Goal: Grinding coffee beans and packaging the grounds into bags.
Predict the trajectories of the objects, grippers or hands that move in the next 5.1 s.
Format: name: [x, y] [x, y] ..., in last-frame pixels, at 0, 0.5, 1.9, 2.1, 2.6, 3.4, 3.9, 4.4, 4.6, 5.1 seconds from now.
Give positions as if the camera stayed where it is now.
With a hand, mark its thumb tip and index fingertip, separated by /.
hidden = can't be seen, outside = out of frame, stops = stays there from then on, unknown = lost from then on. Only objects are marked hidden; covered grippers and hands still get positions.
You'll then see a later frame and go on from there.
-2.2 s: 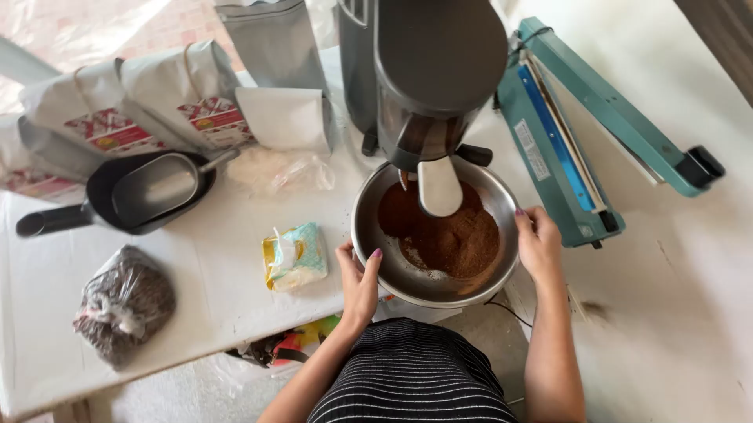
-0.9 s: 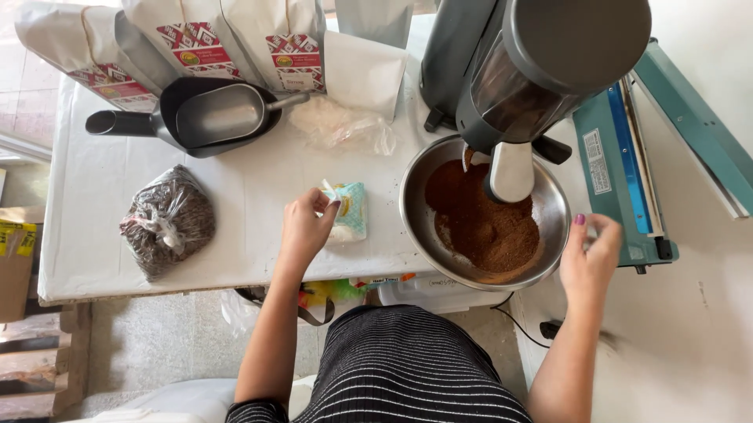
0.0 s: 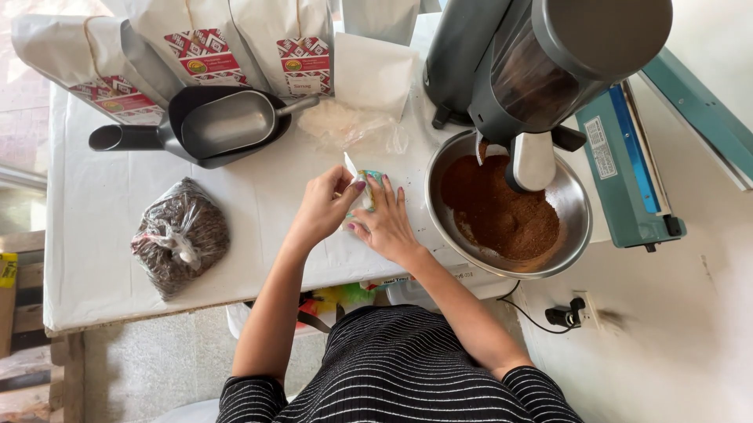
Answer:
white paper tissue: [352, 172] [345, 160] [392, 198] [400, 225] [430, 197] [460, 136] [479, 154] [459, 126] hidden hidden
left hand: [359, 185]/[353, 191] [336, 161]/[335, 170] [395, 221]/[392, 203] [385, 221]/[387, 213] [424, 199]/[438, 167] [462, 138]/[467, 142] [461, 159]/[483, 160] [451, 139]/[458, 123] [475, 154]/[477, 148] [485, 148]/[493, 150]
right hand: [349, 224]/[356, 219] [353, 221]/[345, 204] [400, 208]/[409, 205] [415, 224]/[417, 228] [452, 241]/[448, 220] [551, 250]/[559, 223] [544, 254]/[545, 227] [543, 252]/[544, 228] stops

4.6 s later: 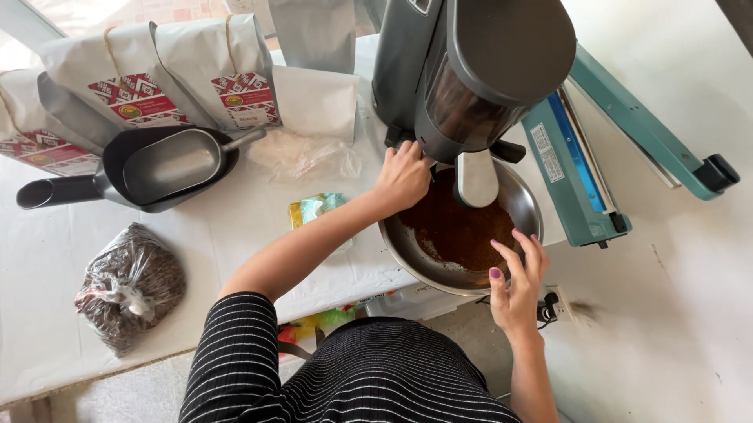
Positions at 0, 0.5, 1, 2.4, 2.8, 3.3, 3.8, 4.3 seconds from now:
white paper tissue: hidden hidden hidden [413, 228] [415, 219] [415, 216] [413, 207] [414, 217]
left hand: [426, 171]/[428, 164] [432, 167]/[441, 167] [435, 176]/[452, 181] [394, 225]/[408, 235] [394, 221]/[411, 227] [394, 215]/[406, 224] [408, 214]/[411, 207] [403, 222]/[413, 227]
right hand: [493, 267]/[492, 243] [493, 267]/[490, 243] [491, 267]/[490, 244] [511, 265]/[496, 245] [535, 224]/[520, 219] [519, 212]/[512, 209] [521, 212]/[516, 208] [529, 216]/[522, 212]

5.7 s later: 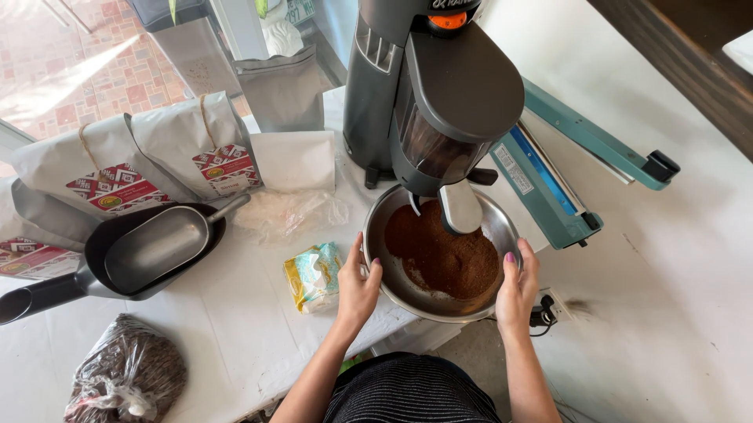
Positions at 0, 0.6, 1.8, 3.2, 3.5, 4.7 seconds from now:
black grinder dosing lever: [482, 176] [485, 161] [478, 173] stops
left hand: [374, 264]/[361, 235] [370, 247]/[362, 223] [374, 242]/[368, 218] [372, 235]/[368, 213] stops
right hand: [512, 254]/[522, 239] [485, 155]/[485, 147] [490, 171]/[482, 168] [489, 164]/[482, 161] [484, 129]/[477, 139] [491, 170]/[483, 167]

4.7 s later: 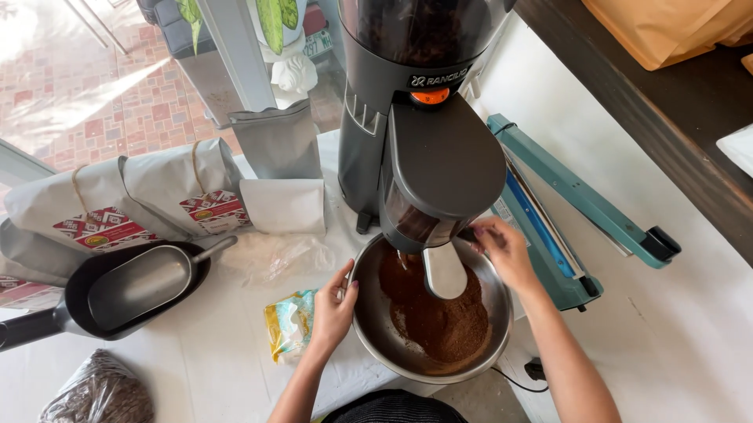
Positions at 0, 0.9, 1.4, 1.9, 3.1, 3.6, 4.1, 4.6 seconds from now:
stainless steel bowl: [432, 305] [428, 305] [428, 302] [423, 301] [416, 311] [420, 310] stops
left hand: [354, 287]/[353, 264] [357, 264]/[362, 245] [361, 257]/[368, 240] [364, 250]/[372, 237] [343, 323]/[340, 331] [340, 309]/[338, 317] [342, 307]/[342, 315] [342, 302]/[341, 311]
right hand: [479, 233]/[471, 229] [476, 200]/[471, 200] [482, 219]/[476, 216] [481, 237]/[476, 237] [498, 321]/[493, 327] [477, 202]/[475, 205] [481, 216]/[486, 229] [476, 188]/[475, 198]

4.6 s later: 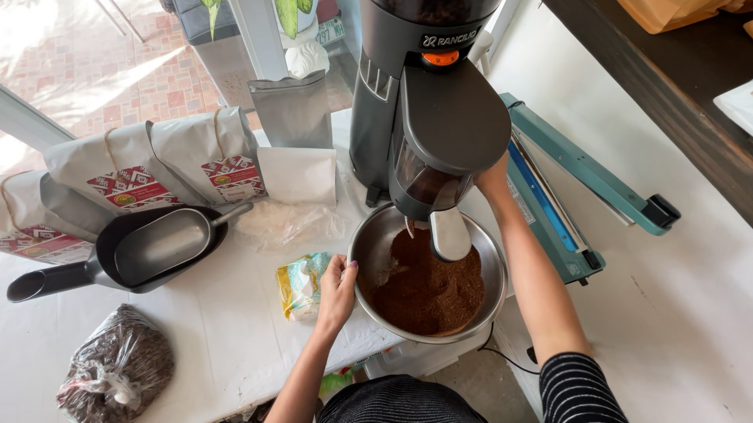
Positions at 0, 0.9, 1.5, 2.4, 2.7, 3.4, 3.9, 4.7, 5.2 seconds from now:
white paper tissue: hidden hidden hidden hidden hidden hidden hidden [369, 210] [397, 222]
left hand: [350, 264]/[349, 273] [353, 256]/[352, 265] [354, 252]/[352, 260] [356, 250]/[355, 258] [356, 250]/[356, 257] [358, 241]/[356, 249] [356, 238]/[351, 241] [372, 210]/[369, 207] [395, 220]/[403, 220]
right hand: [482, 158]/[481, 168] [490, 190]/[488, 203] [488, 180]/[484, 190] [486, 176]/[484, 188] [489, 186]/[490, 201] [492, 195]/[488, 209] [499, 281]/[496, 293] stops

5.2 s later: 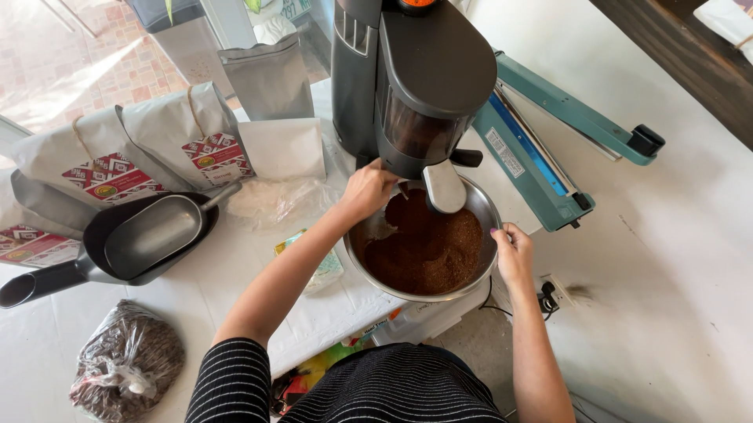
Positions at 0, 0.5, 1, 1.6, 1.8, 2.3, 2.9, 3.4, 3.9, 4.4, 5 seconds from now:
stainless steel bowl: [422, 235] [424, 234] [423, 235] [424, 235] [425, 234] [425, 237] [425, 236] [427, 236] [428, 237] [435, 239] [446, 235]
white paper tissue: [394, 183] [391, 181] [401, 192] [414, 207] [418, 212] [376, 196] [368, 200] [370, 200] [371, 202] [379, 204] [388, 207]
left hand: [392, 181]/[400, 180] [383, 183]/[392, 175] [391, 176]/[399, 177] [408, 193]/[421, 193] [410, 202]/[422, 206] [366, 199]/[376, 192] [358, 205]/[365, 194] [360, 205]/[367, 195] [359, 205]/[368, 196] [368, 209]/[376, 200] [378, 212]/[383, 201]
right hand: [496, 231]/[495, 238] [497, 229]/[495, 235] [496, 230]/[495, 237] [495, 230]/[496, 237] [497, 229]/[497, 237] [495, 240]/[495, 248] [534, 234]/[497, 216] [535, 234]/[511, 216] [529, 229]/[504, 214] [488, 257]/[507, 229] [495, 263]/[512, 221]

